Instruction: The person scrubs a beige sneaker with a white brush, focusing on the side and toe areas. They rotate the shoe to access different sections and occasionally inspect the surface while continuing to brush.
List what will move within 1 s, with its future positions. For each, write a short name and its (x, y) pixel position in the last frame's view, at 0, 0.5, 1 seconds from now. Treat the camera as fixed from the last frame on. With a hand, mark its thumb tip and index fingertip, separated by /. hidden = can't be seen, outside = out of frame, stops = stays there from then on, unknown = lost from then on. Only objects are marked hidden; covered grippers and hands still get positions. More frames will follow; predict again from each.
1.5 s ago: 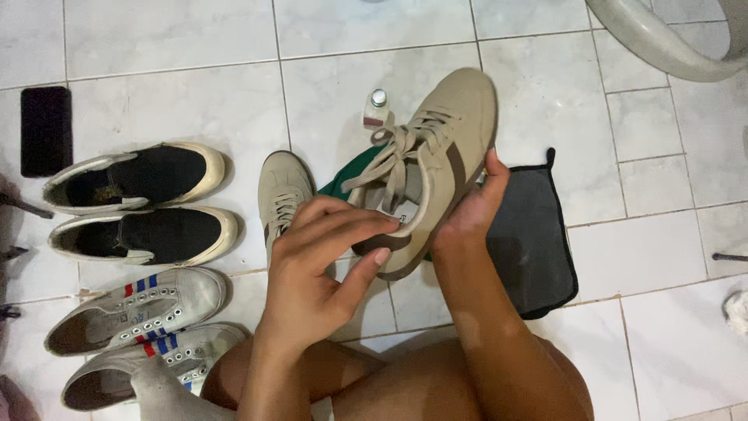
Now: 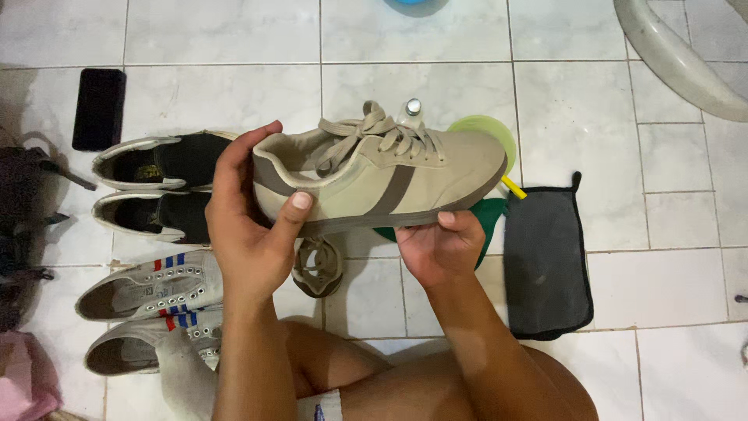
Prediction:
beige sneaker with brown stripe: (380, 175) (389, 175) (406, 170)
left hand: (305, 196)/(269, 138) (337, 186)/(331, 191) (350, 201)/(344, 193)
right hand: (443, 224)/(436, 168) (443, 236)/(445, 168) (456, 235)/(454, 161)

